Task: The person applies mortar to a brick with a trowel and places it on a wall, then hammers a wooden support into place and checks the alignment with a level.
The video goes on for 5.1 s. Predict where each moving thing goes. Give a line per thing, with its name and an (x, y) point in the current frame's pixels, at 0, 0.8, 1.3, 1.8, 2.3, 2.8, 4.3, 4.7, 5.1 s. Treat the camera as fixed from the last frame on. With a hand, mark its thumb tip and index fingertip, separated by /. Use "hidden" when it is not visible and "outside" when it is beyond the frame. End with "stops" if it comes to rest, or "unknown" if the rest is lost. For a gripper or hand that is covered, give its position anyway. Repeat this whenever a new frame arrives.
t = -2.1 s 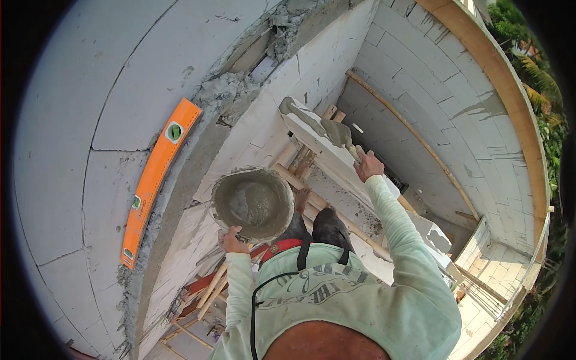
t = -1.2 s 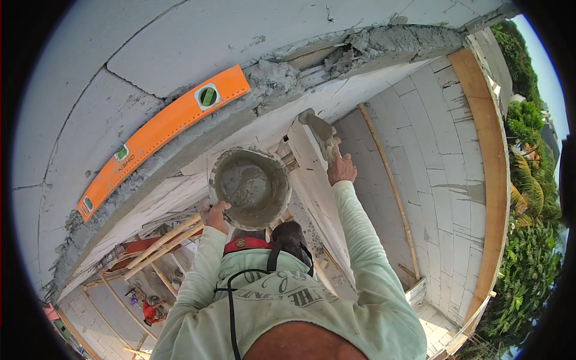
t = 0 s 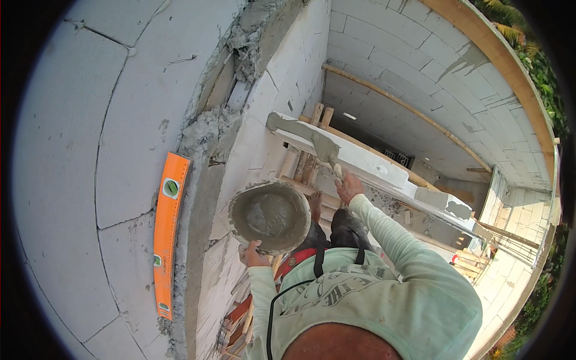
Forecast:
round mortar bucket: (269, 217) (277, 210) (266, 223) (265, 218) (267, 217) (275, 208) (282, 197) (282, 200) (283, 205)
wooden-handled trowel: (330, 157) (313, 148) (289, 144) (296, 122) (301, 123) (314, 129) (329, 184) (357, 155) (360, 149)
left hand: (258, 239)/(249, 239) (259, 241)/(250, 244) (257, 247)/(247, 250) (256, 243)/(246, 245) (258, 242)/(251, 240) (263, 230)/(258, 233) (268, 221)/(260, 219) (266, 225)/(258, 225) (269, 228)/(259, 228)
right hand: (336, 179)/(344, 166) (315, 171)/(318, 168) (298, 158)/(307, 155) (309, 134)/(313, 128) (319, 136)/(314, 122) (340, 147)/(331, 131) (363, 204)/(357, 185) (377, 179)/(377, 161) (379, 169)/(377, 152)

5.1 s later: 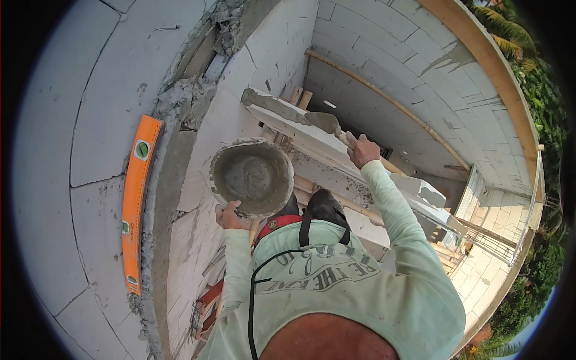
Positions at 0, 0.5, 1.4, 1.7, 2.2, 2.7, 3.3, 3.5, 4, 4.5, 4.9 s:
round mortar bucket: (252, 177) (250, 173) (277, 156) (306, 157) (354, 178) (393, 187) (404, 240) (381, 243) (367, 229) (363, 233) (368, 234)
wooden-handled trowel: (333, 128) (328, 128) (299, 157) (322, 167) (359, 194) (382, 202) (394, 241) (377, 236) (367, 221) (363, 226) (368, 226)
left hand: (237, 200)/(227, 199) (238, 196)/(229, 197) (256, 174)/(251, 168) (277, 170)/(274, 159) (328, 177)/(331, 162) (357, 178)/(359, 155) (299, 175)/(306, 151) (234, 196)/(230, 181) (217, 200)/(213, 188) (294, 190)/(293, 170) (393, 196)/(404, 171)
right hand: (351, 149)/(350, 133) (349, 152)/(344, 136) (325, 180)/(326, 161) (354, 178)/(363, 156) (359, 132)/(353, 110) (406, 183)/(405, 169) (396, 246)/(400, 239) (377, 246)/(382, 244) (363, 240)/(364, 242) (356, 238)/(359, 240) (351, 241)/(355, 248)

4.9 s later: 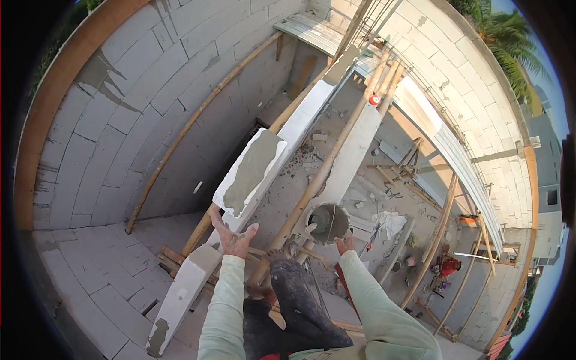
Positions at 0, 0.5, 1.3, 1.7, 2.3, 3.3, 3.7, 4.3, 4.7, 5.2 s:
white concrete block with mortared edge: (250, 173) (249, 170) (262, 293) (187, 335) outside outside outside outside outside (146, 359)
left hand: (255, 225)/(216, 205) (251, 206)/(226, 185) (242, 353)/(198, 300) outside/(147, 338) outside/(174, 353) outside (338, 358)/(340, 354) outside/(336, 358) outside/(334, 359) outside
right hand: (335, 238)/(346, 228) (352, 307)/(364, 297) (337, 277)/(316, 220) (270, 330)/(229, 259) outside/(118, 339) (146, 356)/(121, 342) (146, 356)/(122, 342) (147, 355)/(122, 341) stops

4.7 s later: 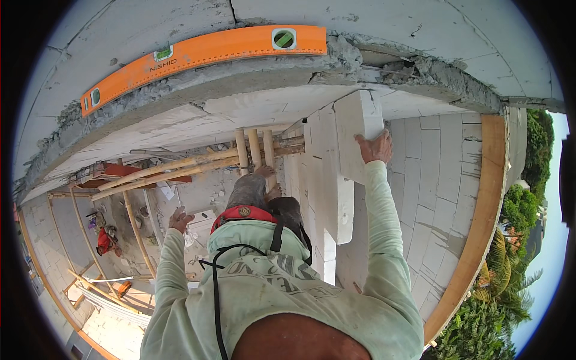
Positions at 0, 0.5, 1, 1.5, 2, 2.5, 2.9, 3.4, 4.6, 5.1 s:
white concrete block with mortared edge: (360, 133) (360, 133) (359, 133) (357, 129) (358, 124) (355, 125) (353, 125) (364, 131) (362, 150) (362, 150)
left hand: (192, 214)/(183, 205) (193, 210)/(184, 200) (195, 208)/(187, 196) (197, 201)/(189, 189) (192, 189)/(183, 175) (196, 193)/(189, 181) (200, 187)/(192, 173) (195, 173)/(188, 159) (334, 143)/(344, 116) (355, 161)/(376, 148)
right hand: (357, 136)/(386, 128) (356, 136)/(385, 128) (355, 136)/(382, 131) (353, 136)/(379, 132) (350, 134)/(383, 120) (352, 134)/(378, 115) (350, 132)/(375, 113) (351, 134)/(375, 116) (392, 229)/(397, 234) (248, 249)/(246, 254)

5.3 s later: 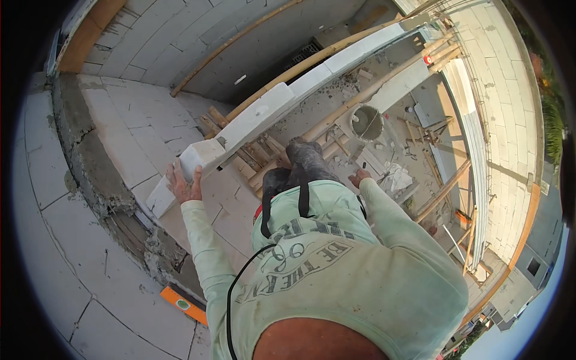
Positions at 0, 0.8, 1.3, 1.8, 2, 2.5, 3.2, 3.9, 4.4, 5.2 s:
wooden-handled claw hammer: (339, 144) (339, 144) (339, 144) (339, 144) (339, 144) (339, 143) (349, 143) (285, 122) (238, 152) (242, 146)
left hand: (201, 166)/(177, 156) (200, 178)/(176, 157) (193, 187)/(169, 165) (188, 194)/(157, 175) (175, 200)/(147, 188) (158, 224)/(136, 218) (192, 188)/(166, 171) (204, 175)/(179, 158) stops
right hand: (347, 175)/(356, 171) (350, 170)/(359, 167) (353, 168)/(360, 169) (339, 160)/(344, 154) (340, 152)/(345, 147) (340, 146)/(341, 144) (346, 152)/(346, 153) (279, 129)/(278, 131) (231, 156)/(236, 158) (238, 154)/(240, 154)

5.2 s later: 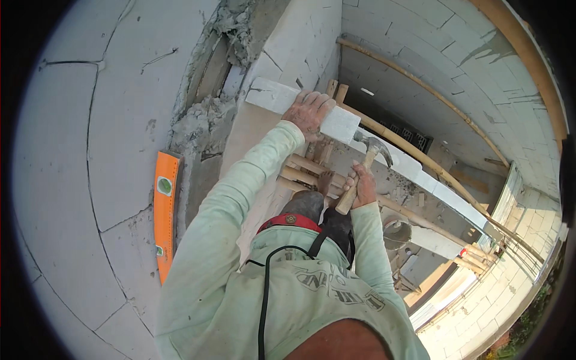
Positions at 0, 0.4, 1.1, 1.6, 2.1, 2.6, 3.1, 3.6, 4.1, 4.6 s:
wooden-handled claw hammer: (367, 162) (392, 171) (366, 157) (380, 163) (411, 249) (407, 250) (398, 253) (397, 249) (372, 171) (305, 123)
left hand: (319, 130)/(333, 98) (316, 128)/(331, 95) (315, 129)/(329, 97) (321, 129)/(337, 96) (328, 131)/(339, 95) (348, 137)/(349, 95) (342, 141)/(345, 97) (350, 114)/(340, 75) (384, 182)/(399, 153) (304, 172)/(321, 125)
right hand: (358, 161)/(356, 161) (381, 161)/(380, 159) (355, 155)/(355, 156) (373, 159)/(373, 160) (409, 241)/(408, 244) (402, 245)/(398, 246) (389, 250)/(385, 248) (384, 248)/(388, 246) (364, 197)/(392, 180) (309, 176)/(320, 152)

